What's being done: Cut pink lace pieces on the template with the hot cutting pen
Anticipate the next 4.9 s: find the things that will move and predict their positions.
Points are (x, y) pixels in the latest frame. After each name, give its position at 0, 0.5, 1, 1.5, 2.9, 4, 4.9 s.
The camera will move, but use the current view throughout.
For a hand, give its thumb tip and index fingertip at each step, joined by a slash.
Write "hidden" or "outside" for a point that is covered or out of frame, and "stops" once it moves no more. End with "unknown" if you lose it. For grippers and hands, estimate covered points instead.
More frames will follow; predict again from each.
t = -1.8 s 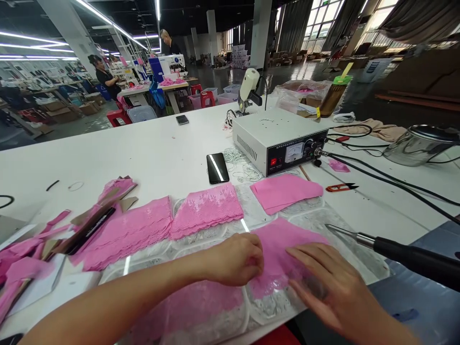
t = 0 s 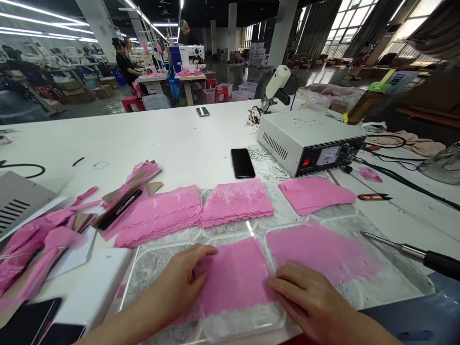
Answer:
black hot cutting pen: (431, 260) (431, 260) (431, 260) (431, 260) (431, 260) (431, 260) outside
tapered pink fabric piece: (318, 252) (318, 252) (318, 252) (318, 252) (323, 248) (334, 243) (334, 243)
left hand: (202, 271)/(219, 255) (196, 293)/(214, 292) (195, 290)/(198, 301) (188, 312)/(183, 328) (322, 266)/(354, 252) (330, 270)/(363, 259) (344, 284)/(363, 264)
right hand: (281, 288)/(265, 289) (280, 287)/(265, 290) (273, 271)/(260, 264) (267, 264)/(262, 268) (365, 241)/(359, 242) (403, 256)/(393, 265) outside

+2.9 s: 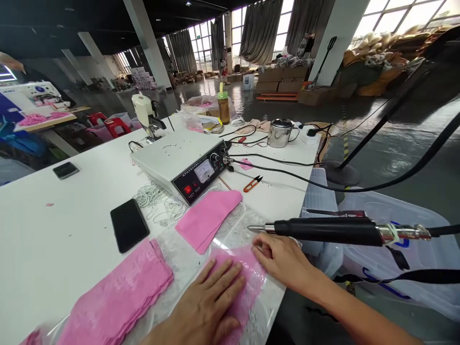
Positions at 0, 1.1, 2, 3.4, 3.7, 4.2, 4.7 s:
black hot cutting pen: (334, 231) (334, 231) (357, 246) (388, 265) stops
left hand: (237, 318)/(248, 279) (240, 324)/(254, 287) (254, 330)/(260, 284) (257, 334)/(266, 293) (256, 333)/(268, 296) (257, 330)/(269, 298) (255, 331)/(269, 300)
right hand: (258, 247)/(256, 250) (278, 248)/(279, 258) (318, 229)/(317, 212) (346, 257)/(333, 244) (349, 258)/(336, 244) (351, 258)/(335, 243) (344, 257)/(331, 244)

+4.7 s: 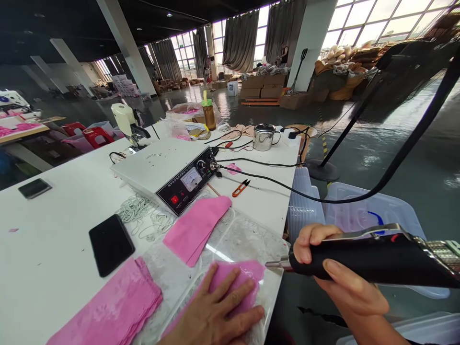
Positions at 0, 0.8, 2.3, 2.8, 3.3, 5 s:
black hot cutting pen: (368, 261) (367, 261) (317, 288) (306, 318) outside outside
left hand: outside/(263, 309) outside/(265, 311) outside/(217, 341) outside outside outside
right hand: (327, 257)/(315, 245) (325, 259)/(313, 246) (317, 285)/(305, 271) unknown

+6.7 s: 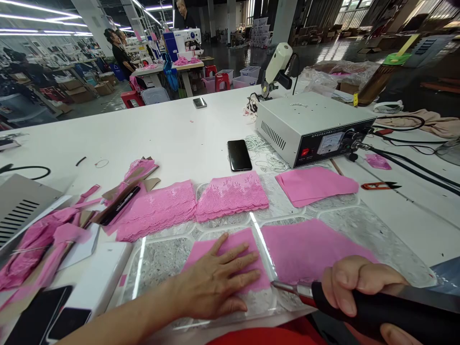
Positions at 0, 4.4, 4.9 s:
black hot cutting pen: (385, 310) hidden (158, 341)
left hand: (247, 313)/(263, 274) (194, 283)/(203, 266) (193, 282)/(203, 266)

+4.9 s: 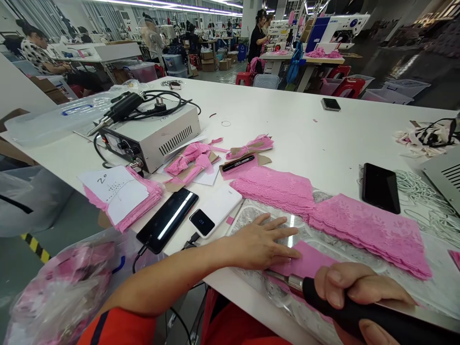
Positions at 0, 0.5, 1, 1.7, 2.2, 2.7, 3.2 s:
black hot cutting pen: (370, 314) (410, 306) (386, 291) (425, 299) outside outside outside
left hand: (290, 263)/(299, 257) (290, 247)/(294, 243) (260, 272)/(270, 265) (259, 268)/(271, 264) (299, 274)/(309, 266) stops
right hand: (365, 313)/(359, 300) (397, 297)/(390, 282) (367, 286)/(362, 270) (384, 279)/(378, 264) (418, 250)/(426, 238) (409, 246)/(417, 239) (410, 246)/(414, 244)

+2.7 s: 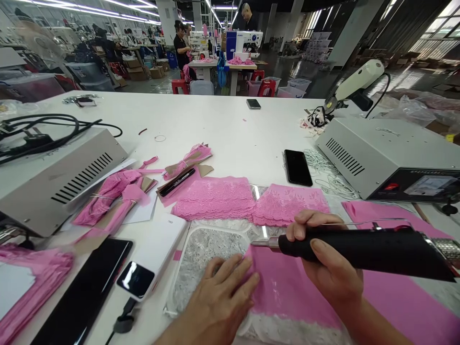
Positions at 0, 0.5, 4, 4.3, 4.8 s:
black hot cutting pen: (357, 250) (353, 249) outside outside outside
left hand: (253, 294)/(261, 276) (251, 293)/(260, 276) (241, 289)/(255, 274) stops
right hand: (312, 236)/(314, 228) (312, 237)/(313, 233) outside outside outside

